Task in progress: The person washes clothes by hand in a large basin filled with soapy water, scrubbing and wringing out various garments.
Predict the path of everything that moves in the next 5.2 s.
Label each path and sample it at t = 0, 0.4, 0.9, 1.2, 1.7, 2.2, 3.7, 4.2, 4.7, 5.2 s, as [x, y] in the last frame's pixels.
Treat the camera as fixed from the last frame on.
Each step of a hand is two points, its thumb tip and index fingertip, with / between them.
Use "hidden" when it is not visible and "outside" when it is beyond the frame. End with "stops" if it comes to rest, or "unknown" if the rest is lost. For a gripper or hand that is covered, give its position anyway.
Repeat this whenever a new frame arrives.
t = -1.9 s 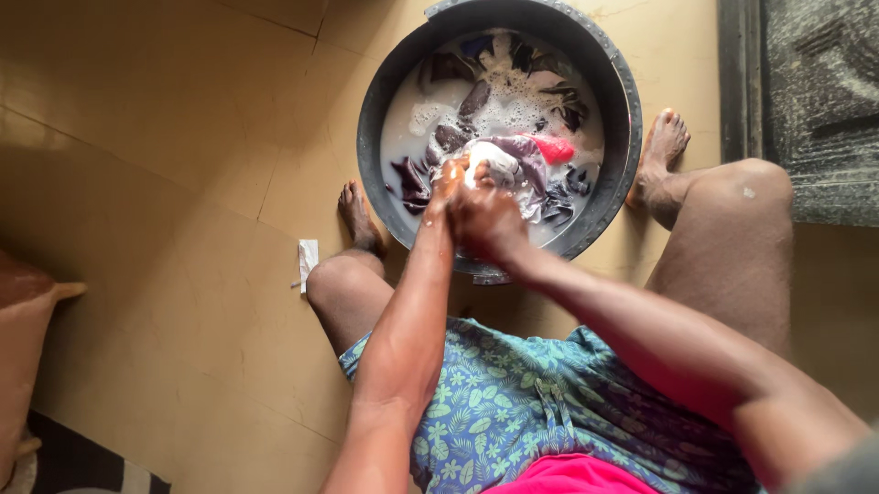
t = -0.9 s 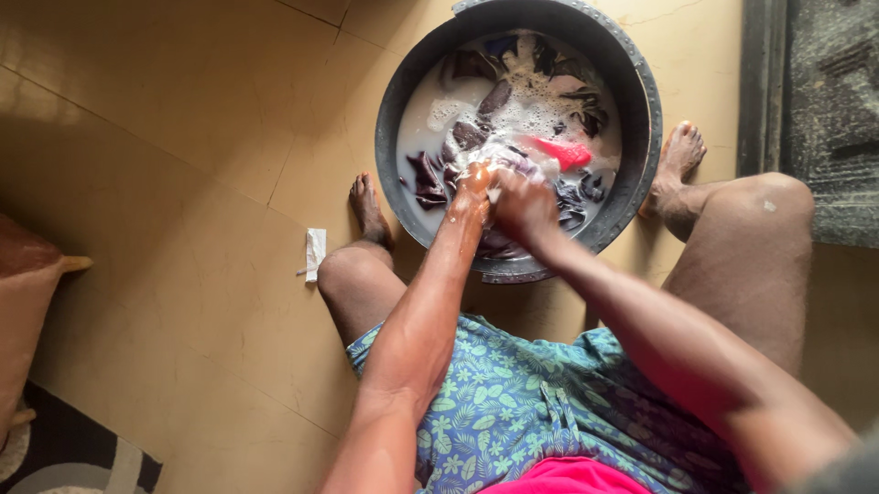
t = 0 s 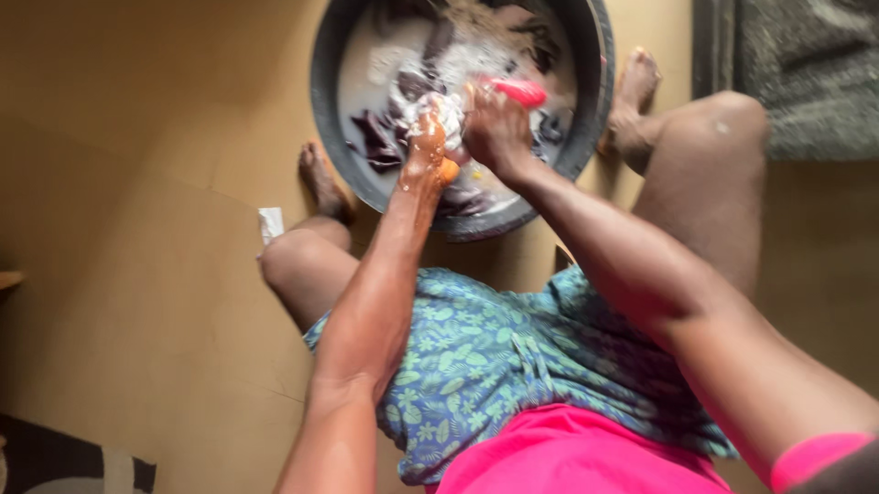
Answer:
purple and white garment: [455, 123] [442, 90] [472, 109] [479, 115] [475, 114] [456, 81] [457, 124] [470, 120] [477, 120] [474, 114]
left hand: [425, 91]/[453, 91] [420, 84]/[449, 81] [451, 110]/[474, 110] [448, 108]/[471, 104] [443, 102]/[471, 103] [437, 85]/[466, 87] [457, 95]/[458, 86] [458, 102]/[476, 102] [459, 95]/[487, 99] [456, 89]/[479, 97]
right hand: [462, 115]/[472, 111] [448, 101]/[461, 80] [459, 143]/[464, 137] [463, 145]/[471, 154] [463, 136]/[472, 144] [457, 110]/[469, 101] [448, 163]/[452, 141] [460, 124]/[472, 136] [471, 103]/[482, 115] [458, 122]/[475, 124]

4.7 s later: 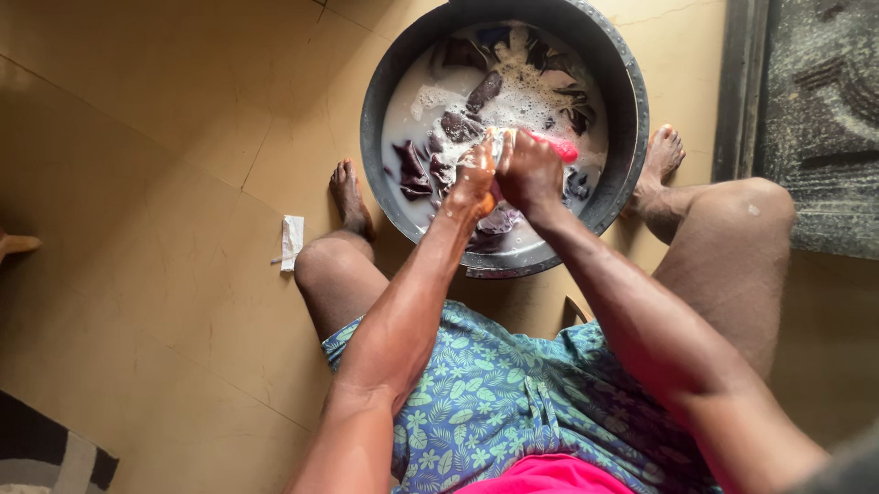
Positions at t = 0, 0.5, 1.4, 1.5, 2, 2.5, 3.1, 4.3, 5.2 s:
purple and white garment: [499, 158] [498, 151] [496, 150] [503, 144] [532, 121] [482, 156] [494, 151] [493, 163] [498, 164]
left hand: [485, 133]/[509, 141] [484, 127]/[502, 138] [486, 123]/[516, 117] [498, 117]/[507, 117] [506, 143]/[512, 137] [469, 107]/[475, 109] [483, 120]/[503, 137] [486, 117]/[488, 108] [478, 127]/[497, 129]
right hand: [498, 142]/[505, 154] [484, 157]/[498, 161] [514, 136]/[520, 129] [522, 125]/[520, 115] [599, 73]/[573, 80] [485, 154]/[489, 149] [478, 153]/[491, 146] [510, 146]/[509, 138] [476, 164]/[476, 155]

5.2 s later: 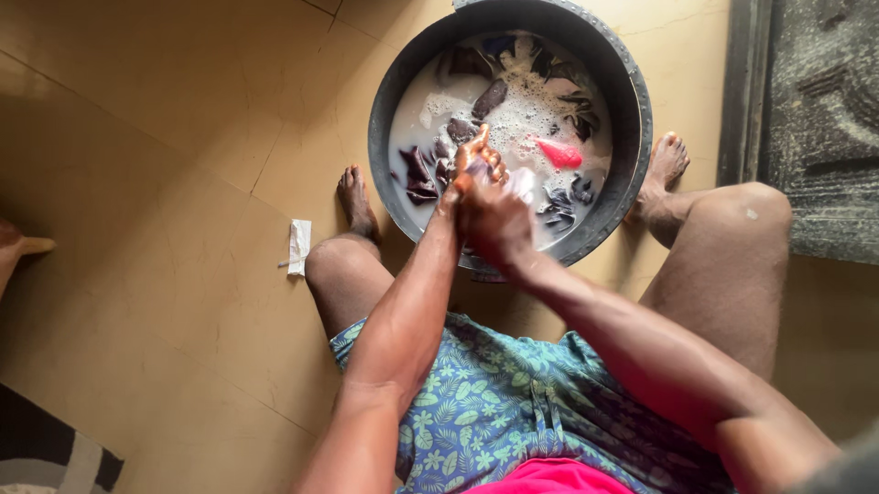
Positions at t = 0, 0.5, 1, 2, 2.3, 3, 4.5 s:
purple and white garment: [503, 178] [482, 165] [491, 173] [494, 218] [499, 198] [483, 153] [460, 175]
left hand: [484, 143]/[502, 146] [469, 142]/[495, 151] [460, 133]/[495, 149] [435, 118]/[443, 130] [447, 113]/[453, 125] [465, 146]/[490, 167] [457, 149]/[481, 157]
right hand: [481, 178]/[481, 170] [490, 142]/[496, 152] [495, 149]/[499, 151] [502, 203]/[504, 198] [495, 170]/[499, 170] [465, 190]/[478, 153] [474, 157]/[475, 158]

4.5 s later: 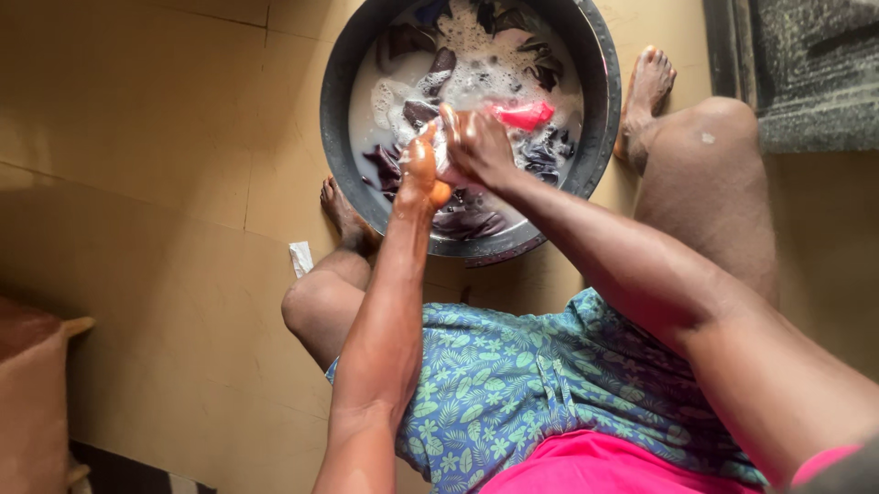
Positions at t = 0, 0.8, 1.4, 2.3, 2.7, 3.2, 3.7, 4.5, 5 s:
purple and white garment: [442, 148] [445, 136] [443, 130] [453, 155] [450, 159] [449, 157] [453, 144] [460, 86] [470, 76]
left hand: [429, 123]/[457, 123] [431, 132]/[460, 131] [416, 105]/[474, 118] [414, 119]/[453, 122] [419, 118]/[451, 121] [430, 120]/[451, 125] [417, 115]/[439, 123] [323, 113]/[380, 75] [262, 128]/[320, 112]
right hand: [451, 123]/[454, 124] [459, 166]/[463, 168] [446, 176]/[449, 173] [439, 171]/[442, 175] [434, 176]/[433, 162] [433, 155]/[446, 150] [457, 90]/[464, 91] [519, 66]/[507, 40] outside

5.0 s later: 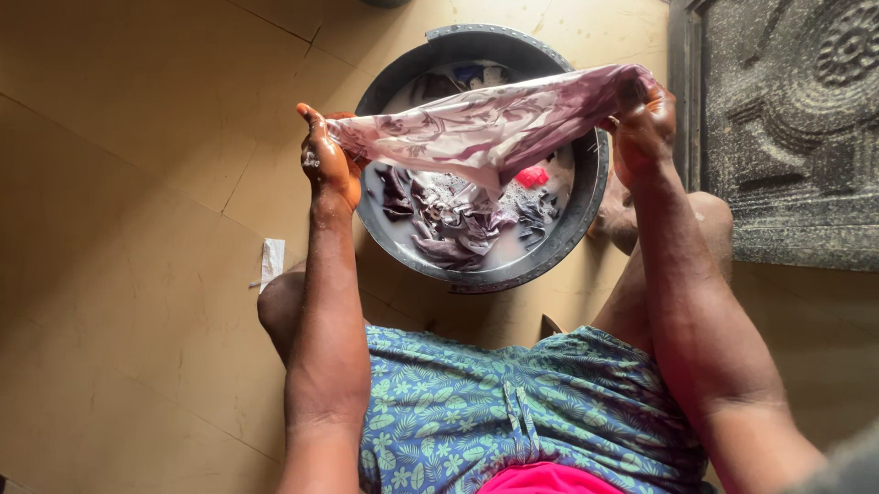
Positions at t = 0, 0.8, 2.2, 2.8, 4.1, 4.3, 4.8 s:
purple and white garment: [483, 129] [492, 164] [473, 193] [461, 219] [458, 164] [468, 194] [452, 185]
left hand: [296, 111]/[349, 118] [440, 182]/[451, 163] [416, 127]/[417, 136] [428, 140]/[431, 148] [449, 152]/[470, 160] [442, 145]/[484, 172] [431, 145]/[466, 158]
right hand: [626, 79]/[609, 89] [531, 143]/[512, 139] [468, 237]/[466, 218] [465, 193]/[459, 189] [454, 171]/[458, 160] [463, 159]/[466, 162] [453, 189]/[448, 183]

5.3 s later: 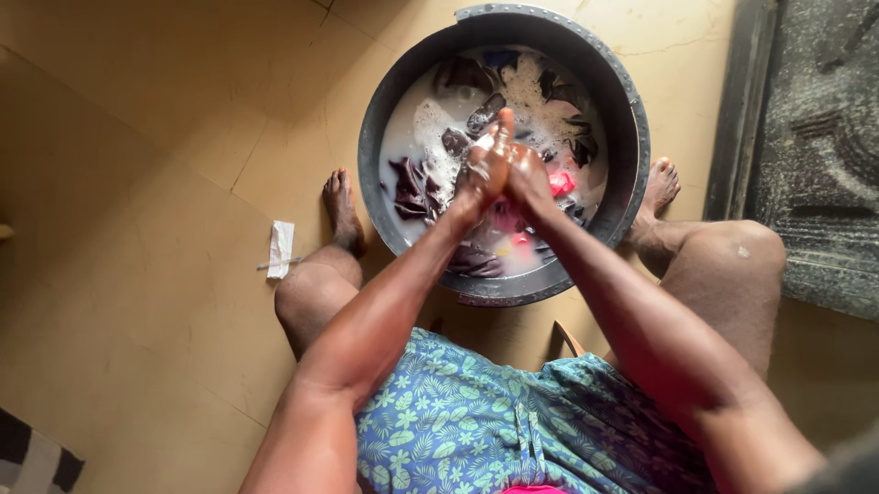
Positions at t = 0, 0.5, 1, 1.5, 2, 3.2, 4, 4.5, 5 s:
purple and white garment: [500, 172] [509, 156] [503, 158] [501, 159] [486, 176] [482, 177] [488, 162] [480, 156] [487, 193]
left hand: [502, 147]/[513, 162] [548, 151]/[527, 171] [546, 160]/[524, 190] [546, 162]/[526, 187] [477, 136]/[502, 149] [484, 151]/[494, 158] [488, 129]/[493, 135] [489, 142]/[487, 145] [495, 155]/[499, 160]
right hand: [497, 151]/[496, 156] [511, 138]/[498, 151] [494, 164]/[495, 157] [494, 177]/[489, 160] [480, 192]/[488, 176] [467, 210]/[476, 196] [479, 182]/[498, 158] [481, 190]/[491, 156] [493, 151]/[498, 159]

